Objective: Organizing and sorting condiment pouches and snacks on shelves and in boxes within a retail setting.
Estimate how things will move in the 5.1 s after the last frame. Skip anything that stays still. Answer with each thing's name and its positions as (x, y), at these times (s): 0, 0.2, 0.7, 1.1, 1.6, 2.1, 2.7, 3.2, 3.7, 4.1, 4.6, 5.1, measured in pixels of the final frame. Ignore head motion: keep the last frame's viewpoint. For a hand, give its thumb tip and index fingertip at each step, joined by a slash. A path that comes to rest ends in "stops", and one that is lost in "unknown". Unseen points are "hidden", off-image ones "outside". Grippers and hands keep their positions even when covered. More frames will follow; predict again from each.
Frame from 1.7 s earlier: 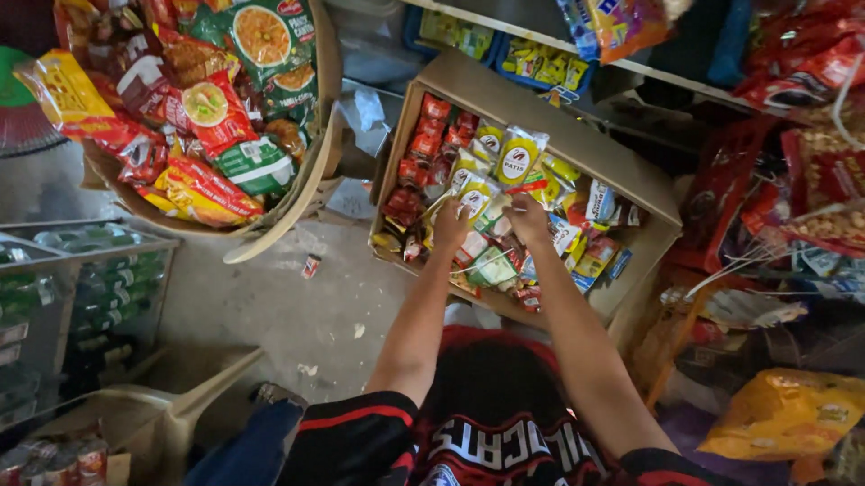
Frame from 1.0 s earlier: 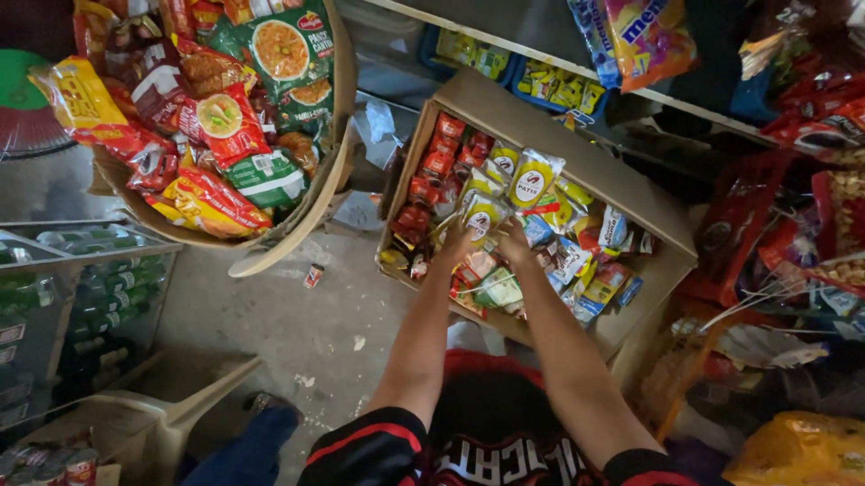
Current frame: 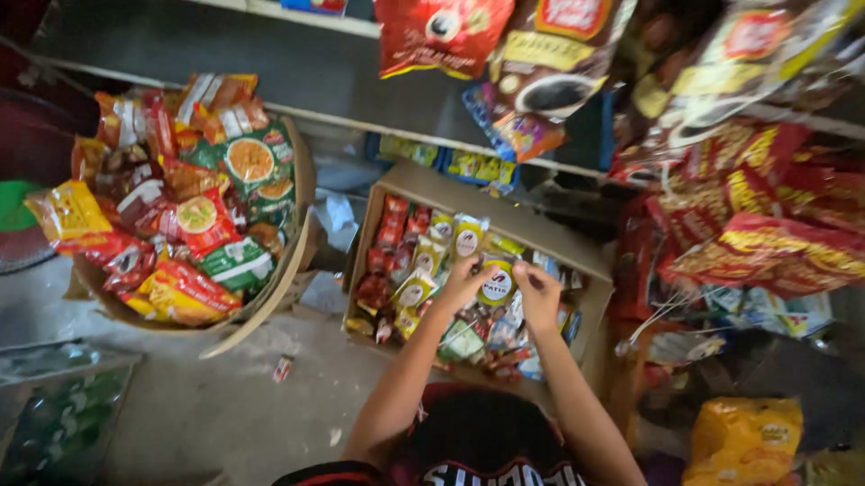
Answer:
yellow Silver Swan patis pouch: (496, 282) (533, 268) (652, 245) outside outside outside outside outside outside outside outside (833, 28)
left hand: (498, 270)/(500, 265) (523, 249)/(525, 243) (595, 215)/(596, 214) (743, 135)/(741, 129) outside outside outside outside outside outside (756, 33)/(730, 19) (600, 162)/(588, 168)
right hand: (517, 267)/(517, 266) (547, 254)/(543, 253) (628, 223)/(620, 226) (795, 137)/(779, 135) outside outside outside outside outside outside (805, 39)/(760, 67) (675, 116)/(674, 120)

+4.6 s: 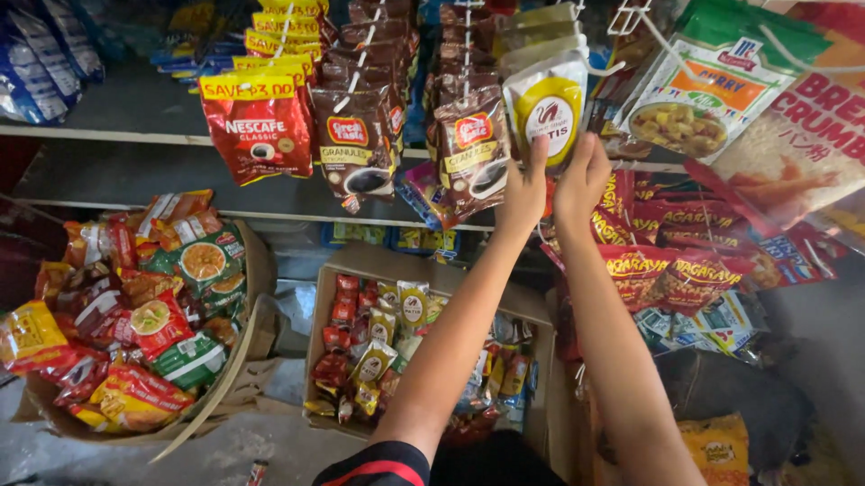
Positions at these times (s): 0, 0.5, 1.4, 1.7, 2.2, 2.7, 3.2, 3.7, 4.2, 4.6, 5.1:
yellow Silver Swan patis pouch: (547, 115) (550, 135) stops
yellow Silver Swan patis pouch: (372, 364) (372, 364) hidden hidden (365, 379) (374, 383) (382, 385) (397, 355) (420, 325) (472, 307) (542, 244)
left hand: (541, 138)/(535, 126) (483, 238)/(479, 243) (375, 331)/(374, 328) (365, 358)/(361, 358) (364, 371)/(363, 367) (376, 381)/(365, 370) (367, 378)/(365, 374) (382, 345)/(385, 346) (402, 315)/(403, 313) (450, 295)/(453, 287) (512, 225)/(512, 217)
right hand: (589, 135)/(572, 155) (519, 198)/(521, 200) (399, 320)/(399, 314) (391, 349)/(395, 337) (395, 380)/(398, 372) (389, 391)/(395, 372) (401, 386)/(406, 381) (412, 344)/(412, 341) (444, 311)/(446, 304) (504, 291)/(505, 287) (599, 204)/(589, 206)

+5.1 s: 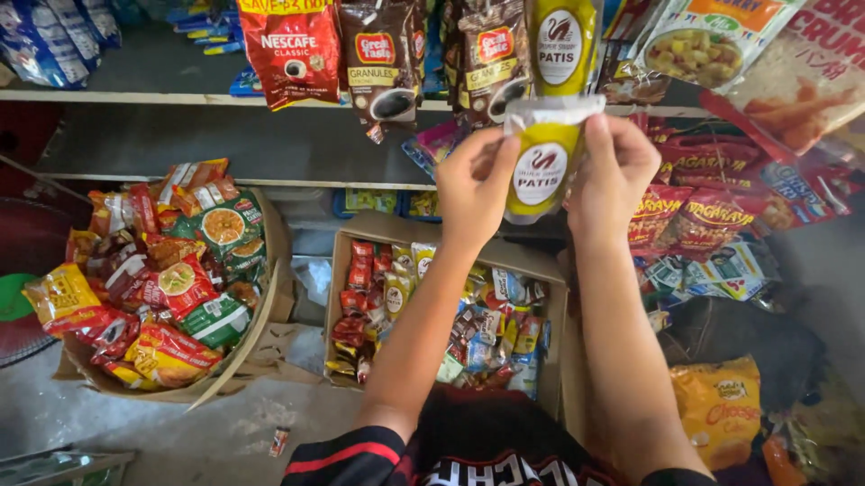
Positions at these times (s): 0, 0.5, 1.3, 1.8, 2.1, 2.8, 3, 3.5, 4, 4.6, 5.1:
yellow Silver Swan patis pouch: (543, 162) (581, 67) (583, 70) (588, 74) (574, 70) (566, 64) (566, 62) (546, 102) stops
left hand: (515, 144)/(515, 139) (545, 36)/(526, 41) (599, 66)/outside (610, 78)/outside (595, 78)/outside (579, 83)/(560, 11) (574, 89)/(556, 20) (556, 151)/(537, 105) (466, 236)/(449, 214) (410, 280)/(404, 274) (405, 286)/(399, 283)
right hand: (597, 122)/(588, 125) outside/(624, 17) outside/(625, 11) (638, 2)/(624, 16) (620, 8)/(609, 25) (607, 21)/(593, 41) (604, 38)/(589, 62) (608, 124)/(574, 140) (494, 221)/(490, 221) (436, 282)/(434, 280) (434, 292)/(438, 284)

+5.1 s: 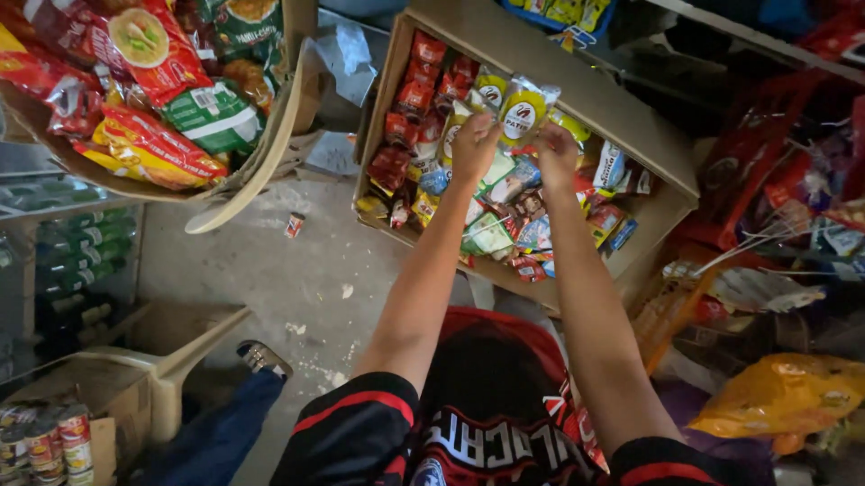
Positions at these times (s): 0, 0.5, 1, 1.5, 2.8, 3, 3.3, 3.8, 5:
yellow Silver Swan patis pouch: (522, 115) (517, 127) (533, 153) (640, 189) hidden hidden hidden hidden hidden
left hand: (500, 123)/(489, 111) (512, 132)/(502, 111) (533, 143)/(525, 133) (648, 174)/(626, 161) unknown
right hand: (535, 138)/(543, 125) (519, 142)/(534, 124) (551, 147)/(553, 158) (668, 174)/(652, 183) unknown

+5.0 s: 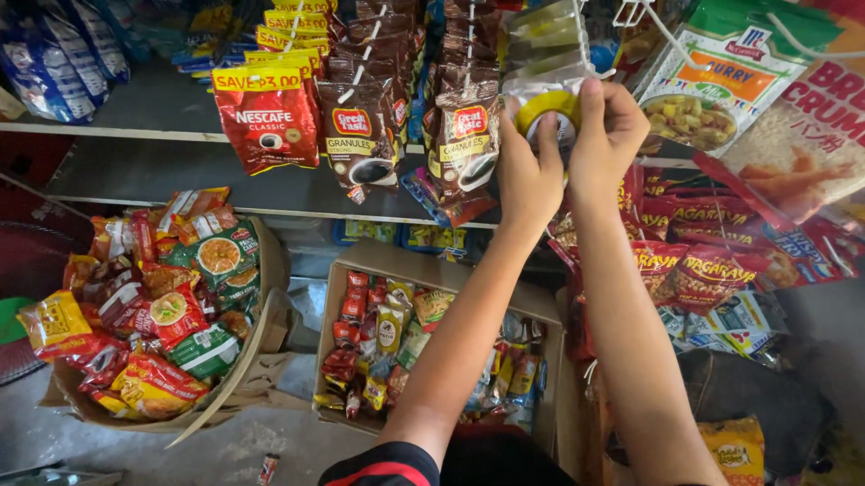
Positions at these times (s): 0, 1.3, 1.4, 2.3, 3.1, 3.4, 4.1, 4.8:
yellow Silver Swan patis pouch: (550, 121) (547, 175) stops
yellow Silver Swan patis pouch: (389, 328) (389, 328) (389, 328) (385, 345) (396, 359) (390, 357) (406, 330) (496, 293)
left hand: (549, 119)/(516, 96) (430, 262)/(424, 250) (412, 280)/(407, 270) (384, 337)/(379, 332) (386, 351)/(378, 350) (378, 354)/(373, 352) (383, 318)/(382, 315) (479, 265)/(478, 263)
right hand: (595, 82)/(579, 98) (504, 246)/(494, 250) (481, 263)/(472, 268) (406, 339)/(408, 331) (412, 358)/(408, 353) (406, 353)/(405, 346) (429, 314)/(428, 311) (538, 263)/(538, 261)

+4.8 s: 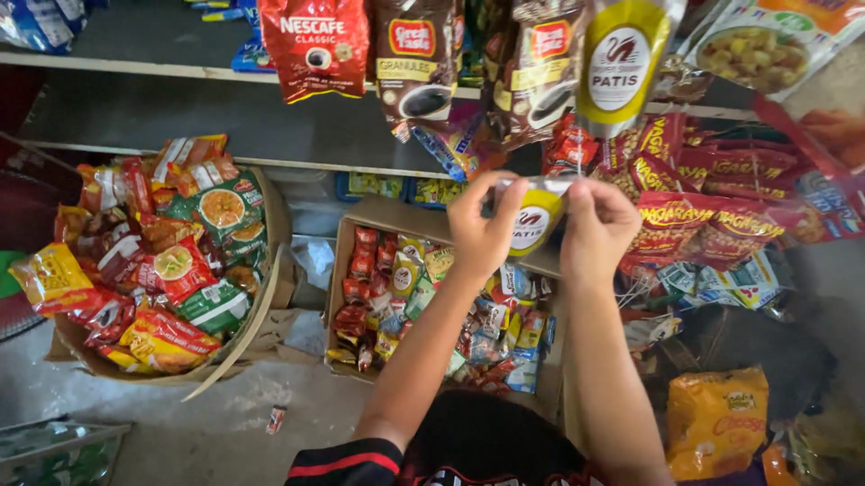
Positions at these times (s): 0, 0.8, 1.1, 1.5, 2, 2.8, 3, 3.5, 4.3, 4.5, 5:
yellow Silver Swan patis pouch: (531, 219) (669, 88) (674, 75) (659, 74) (638, 74) (621, 65) (622, 68) (617, 83) hidden hidden hidden
yellow Silver Swan patis pouch: (404, 274) (404, 274) (404, 274) (404, 274) (404, 274) (404, 274) (404, 274) (404, 274) (404, 274) (404, 274) (398, 297)
left hand: (523, 185)/(521, 184) (717, 11)/(682, 11) outside/(679, 5) outside/(665, 2) (671, 24)/(623, 20) (644, 84)/(598, 66) (641, 101)/(595, 87) (589, 182)/(560, 176) (401, 294)/(398, 296) (393, 300)/(391, 303) (396, 303)/(385, 297)
right hand: (579, 187)/(579, 185) (764, 18)/(733, 65) outside/(734, 46) outside/(721, 36) (709, 7)/(688, 38) (672, 65)/(655, 79) (673, 83)/(652, 108) (626, 172)/(596, 177) (431, 287)/(430, 287) (417, 299)/(418, 296) (412, 309)/(420, 296)

